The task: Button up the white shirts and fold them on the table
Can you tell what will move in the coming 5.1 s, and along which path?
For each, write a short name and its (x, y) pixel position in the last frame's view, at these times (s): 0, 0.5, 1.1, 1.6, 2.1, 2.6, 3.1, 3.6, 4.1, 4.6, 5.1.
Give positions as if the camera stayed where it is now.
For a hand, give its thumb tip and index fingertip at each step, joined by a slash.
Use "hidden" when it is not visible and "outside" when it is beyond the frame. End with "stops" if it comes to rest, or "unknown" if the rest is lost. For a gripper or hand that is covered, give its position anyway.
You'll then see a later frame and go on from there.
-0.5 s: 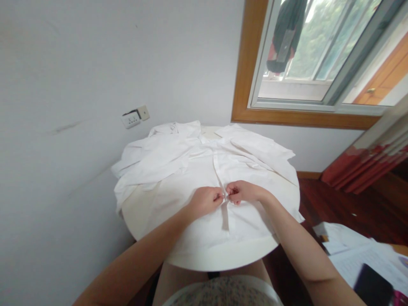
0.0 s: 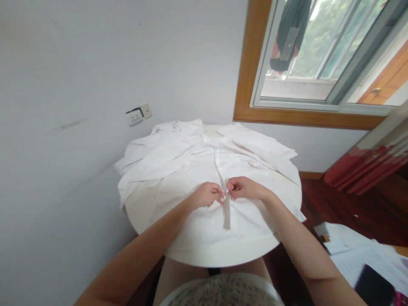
right hand: (231, 197)/(230, 193) (230, 197)/(227, 194) (229, 194)/(226, 193) (227, 195)/(225, 193) (227, 195)/(225, 193) (224, 198)/(225, 196) (225, 195)/(225, 195) (224, 196)/(225, 195) (224, 197)/(225, 195) (227, 197)/(225, 196) (222, 189)/(229, 196)

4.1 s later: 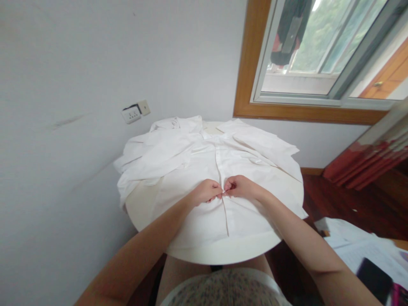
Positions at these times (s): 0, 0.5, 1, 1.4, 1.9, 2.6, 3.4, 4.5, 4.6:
left hand: (222, 191)/(220, 196) (222, 190)/(220, 195) (225, 188)/(220, 194) (226, 186)/(221, 194) (225, 189)/(222, 196) (223, 191)/(221, 196) (224, 193)/(219, 196) (211, 177)/(212, 168) (211, 180)/(212, 169)
right hand: (226, 194)/(227, 193) (229, 194)/(227, 193) (224, 187)/(231, 193) (225, 186)/(228, 192) (226, 188)/(231, 192) (225, 189)/(231, 193) (223, 188)/(231, 192) (229, 180)/(230, 169) (228, 181)/(231, 169)

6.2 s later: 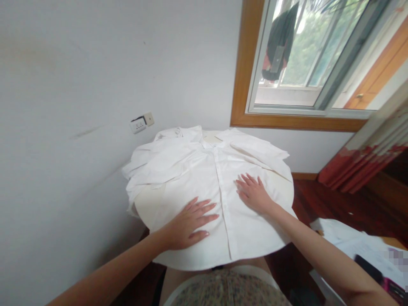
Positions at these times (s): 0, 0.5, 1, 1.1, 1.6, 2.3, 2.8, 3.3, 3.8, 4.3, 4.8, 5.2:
white button-up shirt: (219, 190) (220, 191) (220, 194) (220, 195) (221, 197) (222, 200) (220, 197) (221, 199) stops
left hand: (206, 236)/(219, 219) (204, 263)/(218, 239) (210, 203)/(215, 191) (208, 207)/(213, 192) (209, 221)/(215, 201) (211, 199)/(211, 193) (220, 180)/(216, 171) (207, 180)/(207, 172) (193, 183)/(192, 175) (214, 173)/(212, 165) (211, 171)/(210, 164) (199, 167)/(195, 161)
right hand: (239, 192)/(236, 181) (242, 191)/(240, 180) (224, 207)/(217, 196) (226, 210)/(218, 198) (221, 184)/(220, 173) unknown

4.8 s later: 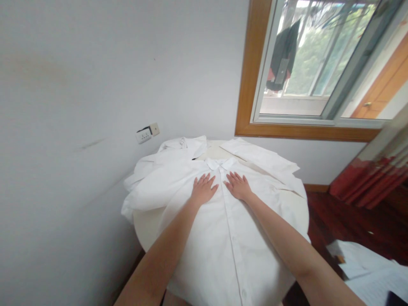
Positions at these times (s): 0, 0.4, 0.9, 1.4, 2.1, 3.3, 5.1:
left hand: (217, 185)/(215, 177) (203, 180)/(200, 173) (217, 181)/(219, 175) (216, 176)/(216, 167) (219, 172)/(217, 171) (216, 171)/(215, 167) unknown
right hand: (226, 183)/(227, 175) (244, 177)/(248, 172) (232, 180)/(230, 171) (229, 174)/(231, 170) (229, 169)/(230, 168) (226, 174)/(225, 168) (222, 179)/(224, 172)

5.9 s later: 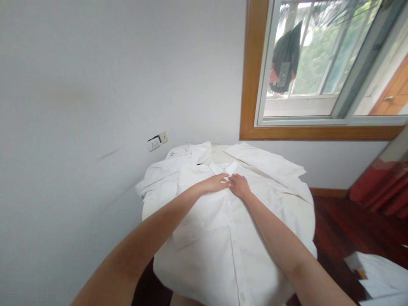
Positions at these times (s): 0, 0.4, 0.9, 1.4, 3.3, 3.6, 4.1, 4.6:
left hand: (228, 185)/(231, 178) (189, 172)/(193, 168) (178, 176)/(176, 178) (183, 177)/(179, 182) (183, 171)/(185, 177) (187, 176)/(185, 179) (187, 176)/(186, 181) (191, 174)/(194, 181)
right hand: (228, 182)/(228, 178) (226, 179)/(223, 177) (203, 203)/(203, 200) (245, 201)/(243, 201) (279, 207)/(279, 205) (272, 198)/(280, 203) (298, 207)/(300, 211) (313, 227)/(322, 236)

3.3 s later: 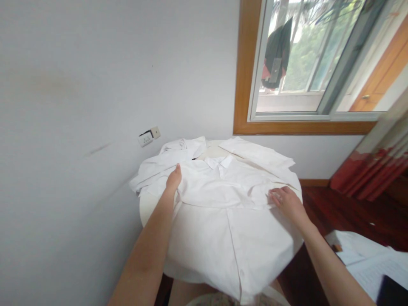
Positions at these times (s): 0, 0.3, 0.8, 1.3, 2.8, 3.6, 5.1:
left hand: (179, 165)/(181, 172) (183, 170)/(181, 174) (184, 171)/(182, 176) (187, 168)/(190, 176) (185, 171)/(182, 176) (187, 159)/(186, 160) (203, 190)/(203, 182)
right hand: (271, 195)/(272, 193) (266, 187)/(273, 192) (288, 193)/(290, 197) (301, 209)/(308, 217) (296, 217)/(311, 210) (298, 223)/(292, 211) (287, 227)/(282, 217)

